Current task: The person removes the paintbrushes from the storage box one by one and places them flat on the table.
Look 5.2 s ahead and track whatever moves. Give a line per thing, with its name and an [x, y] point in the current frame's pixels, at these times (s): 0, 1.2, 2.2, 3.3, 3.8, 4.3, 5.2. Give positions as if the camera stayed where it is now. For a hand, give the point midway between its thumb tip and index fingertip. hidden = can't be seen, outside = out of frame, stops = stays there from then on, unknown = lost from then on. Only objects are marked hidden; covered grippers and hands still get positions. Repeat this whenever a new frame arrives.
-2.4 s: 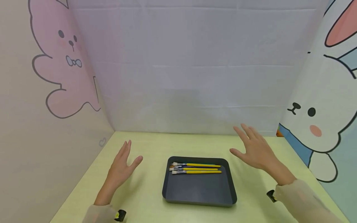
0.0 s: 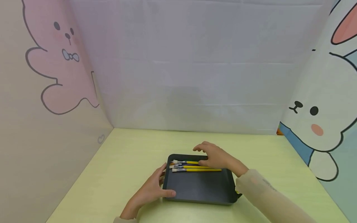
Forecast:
yellow flat paintbrush: [197, 170] [197, 170] [194, 171] [195, 173] [199, 167] [218, 157] [252, 157]
right hand: [195, 157] [190, 169] [191, 173] [191, 172] [195, 166] [214, 157] [247, 158]

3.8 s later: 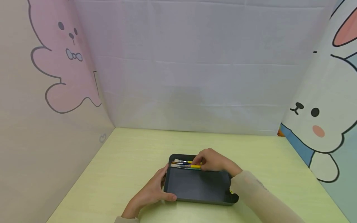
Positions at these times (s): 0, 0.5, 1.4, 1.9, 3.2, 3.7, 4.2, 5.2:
yellow flat paintbrush: [200, 167] [219, 158] [253, 158] [258, 157] [254, 163] [253, 164] [253, 164] [252, 167]
right hand: [196, 166] [215, 157] [248, 158] [253, 158] [251, 163] [251, 164] [251, 165] [248, 161]

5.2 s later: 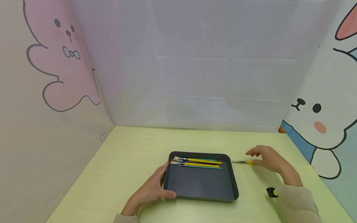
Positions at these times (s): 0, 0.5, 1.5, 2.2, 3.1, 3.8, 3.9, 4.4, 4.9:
right hand: [248, 159] [244, 157] [213, 156] [199, 163] [194, 168] stops

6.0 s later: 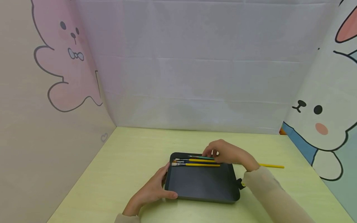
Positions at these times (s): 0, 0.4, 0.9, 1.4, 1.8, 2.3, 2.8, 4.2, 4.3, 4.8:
thin green paintbrush: [210, 158] [226, 155] [247, 158] [258, 157] [258, 162] stops
right hand: [208, 157] [224, 155] [243, 158] [255, 159] [255, 164] [257, 166] [257, 167] [254, 164] [252, 164] [243, 162]

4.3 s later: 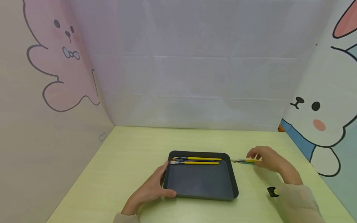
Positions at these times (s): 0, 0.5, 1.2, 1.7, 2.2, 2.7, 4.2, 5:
right hand: [250, 161] [241, 159] [224, 151] [207, 151] [199, 156] [194, 160] [192, 168] [195, 163]

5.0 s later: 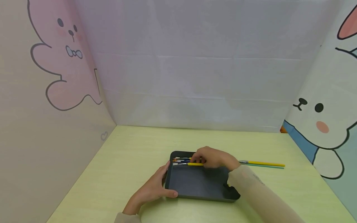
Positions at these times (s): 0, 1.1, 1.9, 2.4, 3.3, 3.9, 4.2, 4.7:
yellow flat paintbrush: [198, 164] [229, 156] [254, 160] [263, 164] [262, 167] stops
right hand: [197, 164] [229, 156] [252, 161] [261, 165] [261, 169] [261, 168] [261, 168] [256, 162]

